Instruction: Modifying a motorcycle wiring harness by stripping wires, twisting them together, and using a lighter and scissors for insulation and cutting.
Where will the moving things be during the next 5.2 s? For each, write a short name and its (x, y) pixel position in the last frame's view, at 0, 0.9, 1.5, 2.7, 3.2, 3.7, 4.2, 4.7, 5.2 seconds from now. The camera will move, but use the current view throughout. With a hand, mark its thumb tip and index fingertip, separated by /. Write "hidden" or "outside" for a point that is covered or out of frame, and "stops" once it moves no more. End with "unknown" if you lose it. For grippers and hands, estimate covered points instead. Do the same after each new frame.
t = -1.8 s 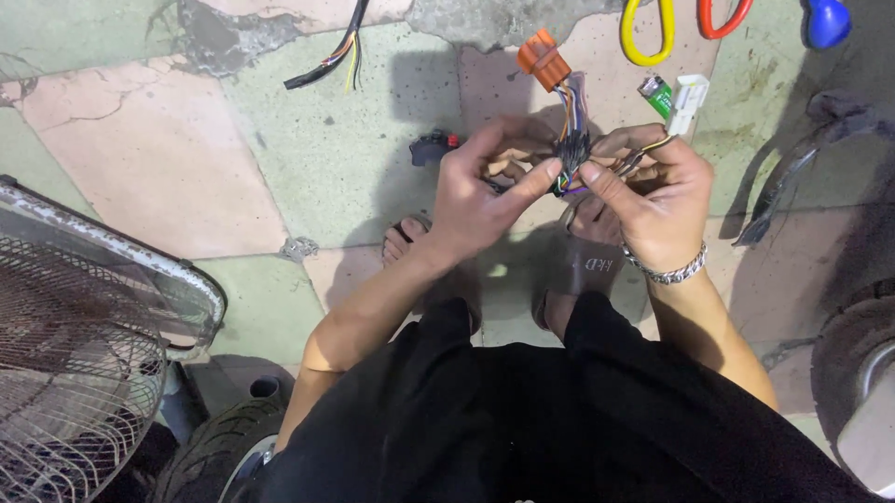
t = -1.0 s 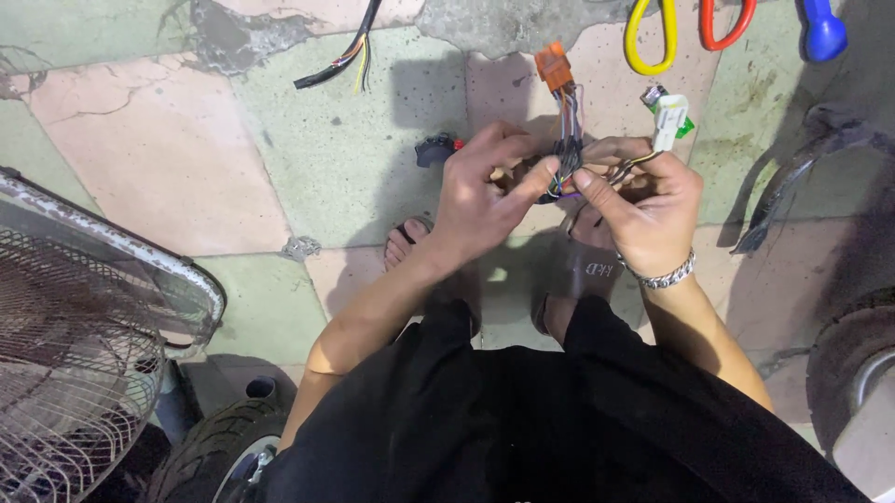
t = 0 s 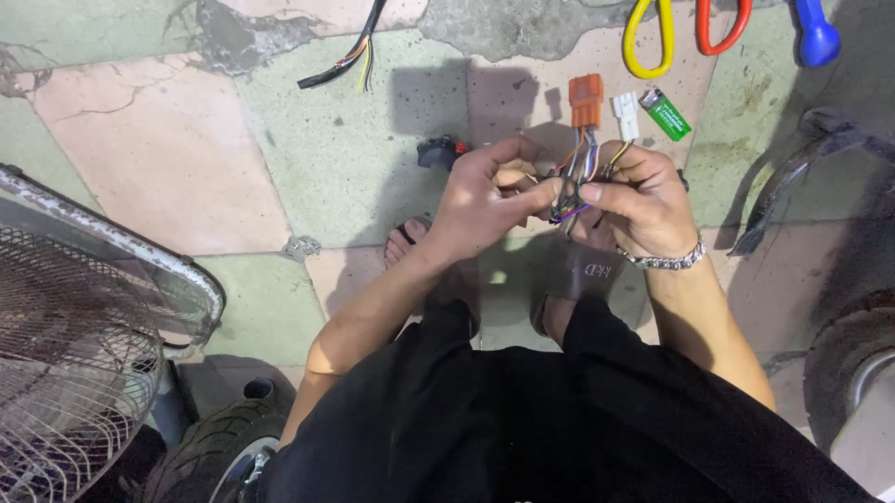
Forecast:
wiring harness with orange and white connectors: (569, 196) (560, 190) (558, 185) (552, 179) (554, 183) (556, 178) (551, 177) (544, 175) (544, 174)
left hand: (559, 186)/(548, 162) (544, 182)/(543, 156) (549, 178)/(539, 154) (542, 180)/(534, 141) (536, 174)/(525, 135) (538, 172)/(528, 135) (533, 163)/(530, 154) (538, 173)/(528, 151) (539, 181)/(539, 163)
right hand: (579, 193)/(582, 172) (571, 186)/(579, 161) (570, 173)/(582, 154) (558, 166)/(575, 149) (566, 173)/(586, 158) (563, 161)/(588, 148) (570, 169)/(577, 144) (560, 177)/(567, 143) (543, 183)/(556, 146)

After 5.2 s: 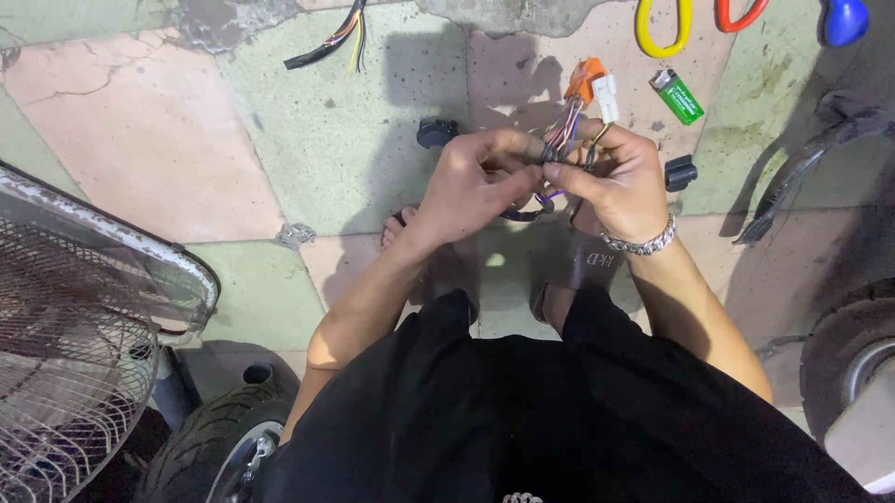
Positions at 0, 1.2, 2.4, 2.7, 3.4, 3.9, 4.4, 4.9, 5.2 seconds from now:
wiring harness with orange and white connectors: (548, 165) (522, 126) (528, 92) (531, 82) (538, 63) (526, 47) (526, 39) (522, 44) (521, 45)
scissors with yellow and red handles: (696, 15) (696, 15) outside (721, 27) (586, 140) (582, 131) stops
left hand: (543, 174)/(543, 154) (500, 109)/(501, 103) (516, 92)/(515, 56) (527, 95)/(528, 72) (523, 86)/(520, 57) stops
right hand: (547, 173)/(562, 134) (548, 97)/(550, 85) (678, 40)/outside (712, 82)/(740, 5) (566, 148)/(605, 108) (569, 147)/(599, 94) (568, 137)/(602, 91) (576, 143)/(602, 90) (575, 143)/(604, 93)

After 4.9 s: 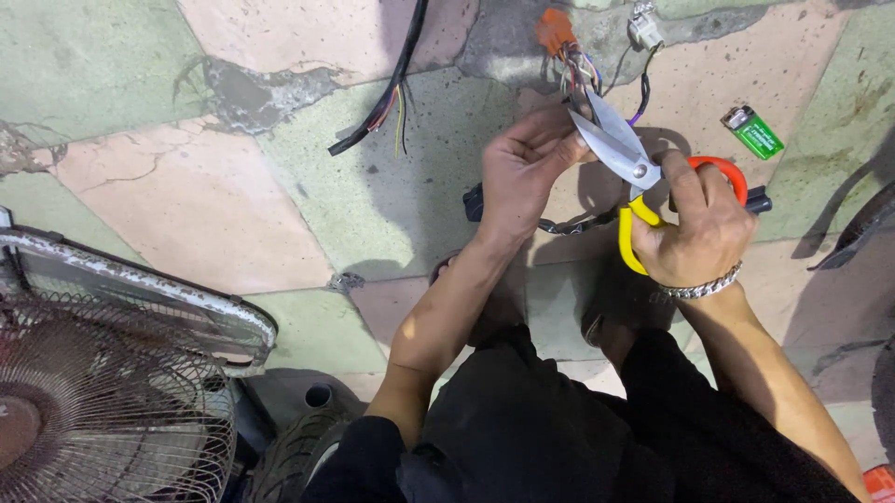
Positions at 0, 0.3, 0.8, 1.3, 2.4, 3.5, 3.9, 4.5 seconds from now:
wiring harness with orange and white connectors: (580, 108) (580, 108) (581, 105) (581, 117) (603, 163) (583, 188) stops
scissors with yellow and red handles: (645, 182) (646, 182) (647, 185) (646, 186) (664, 171) (633, 169) (638, 165) (641, 177)
left hand: (583, 148)/(582, 119) (583, 147)/(582, 120) (587, 148)/(586, 119) (588, 151)/(581, 122) (594, 173)/(564, 117) (564, 168)/(570, 160) (542, 132)/(532, 118) (559, 175)/(558, 158)
right hand: (637, 198)/(669, 148) (636, 199)/(671, 152) (639, 194)/(670, 155) (636, 193)/(670, 157) (606, 190)/(650, 153) (596, 184)/(632, 153) (598, 185)/(632, 155) (597, 194)/(636, 163)

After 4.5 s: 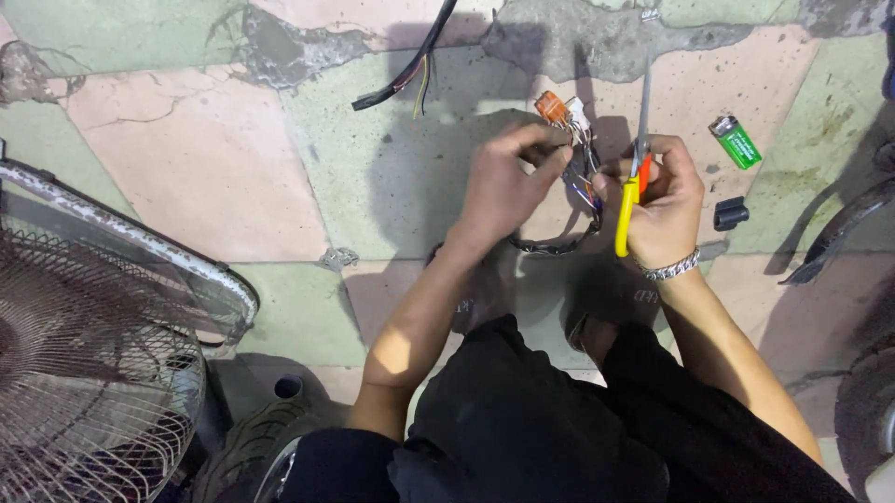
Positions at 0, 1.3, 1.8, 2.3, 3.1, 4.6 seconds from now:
wiring harness with orange and white connectors: (585, 175) (582, 184) (585, 176) (582, 170) (578, 154) (586, 148)
scissors with yellow and red handles: (638, 165) (634, 151) (649, 160) (620, 179) (655, 221) (643, 187)
left hand: (566, 158)/(566, 141) (574, 166)/(575, 149) (564, 166)/(562, 162) (574, 165)/(572, 157) (565, 154)/(570, 148) (566, 160)/(566, 140)
right hand: (596, 183)/(632, 155) (586, 178)/(628, 143) (597, 183)/(644, 154) (582, 197)/(623, 168) (650, 234)/(681, 202) (614, 192)/(652, 164)

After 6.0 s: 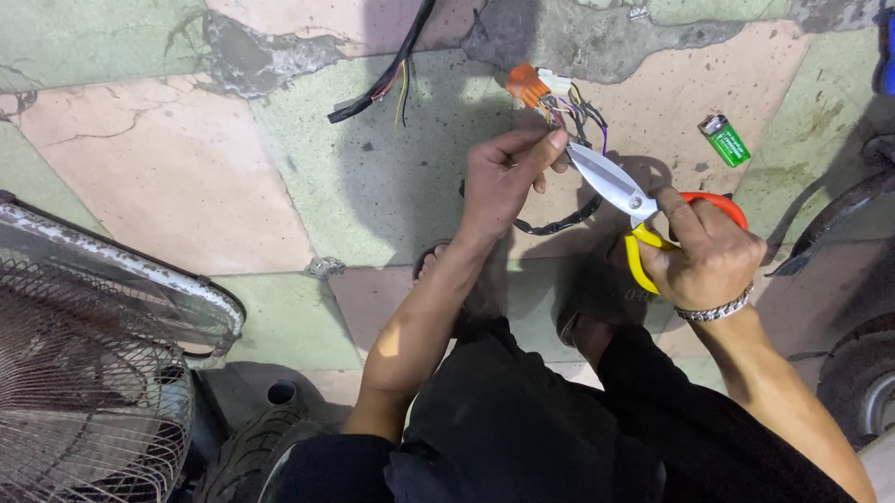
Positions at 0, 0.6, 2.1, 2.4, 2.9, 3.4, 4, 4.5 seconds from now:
wiring harness with orange and white connectors: (571, 137) (570, 138) (572, 140) (574, 139) (574, 138) (571, 146) (580, 153) (575, 181)
left hand: (557, 143)/(564, 140) (557, 141)/(562, 139) (560, 144)/(563, 141) (560, 144)/(563, 141) (562, 143)/(567, 145) (557, 138)/(564, 139) (572, 159)/(567, 147) (558, 178)/(562, 175)
right hand: (643, 223)/(667, 186) (652, 229)/(672, 188) (652, 225)/(675, 187) (650, 226)/(675, 186) (665, 222)/(674, 182) (633, 217)/(642, 193) (624, 237)/(631, 214) (646, 199)/(654, 187)

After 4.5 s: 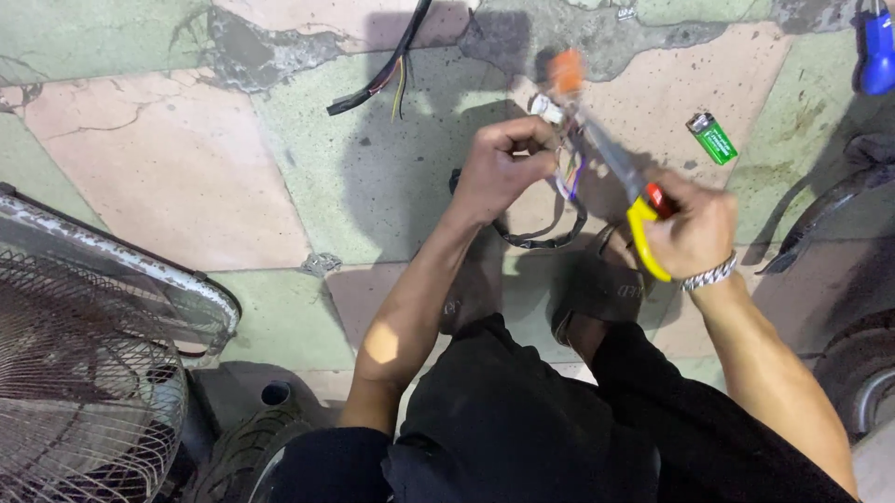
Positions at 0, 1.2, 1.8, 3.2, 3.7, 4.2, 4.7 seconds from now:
scissors with yellow and red handles: (638, 196) (645, 103) (624, 128) (601, 142) (608, 140) (624, 142) (646, 148)
left hand: (550, 165)/(554, 161) (551, 143)/(564, 123) (547, 158)/(558, 146) (554, 176)/(536, 163) (544, 161)/(562, 130) (559, 157)/(562, 153) (524, 123)/(525, 118)
right hand: (635, 187)/(643, 176) (586, 155)/(613, 111) (574, 177)/(602, 127) (555, 171)/(582, 133) (566, 170)/(590, 130) (572, 168)/(601, 140) (591, 178)/(622, 146)

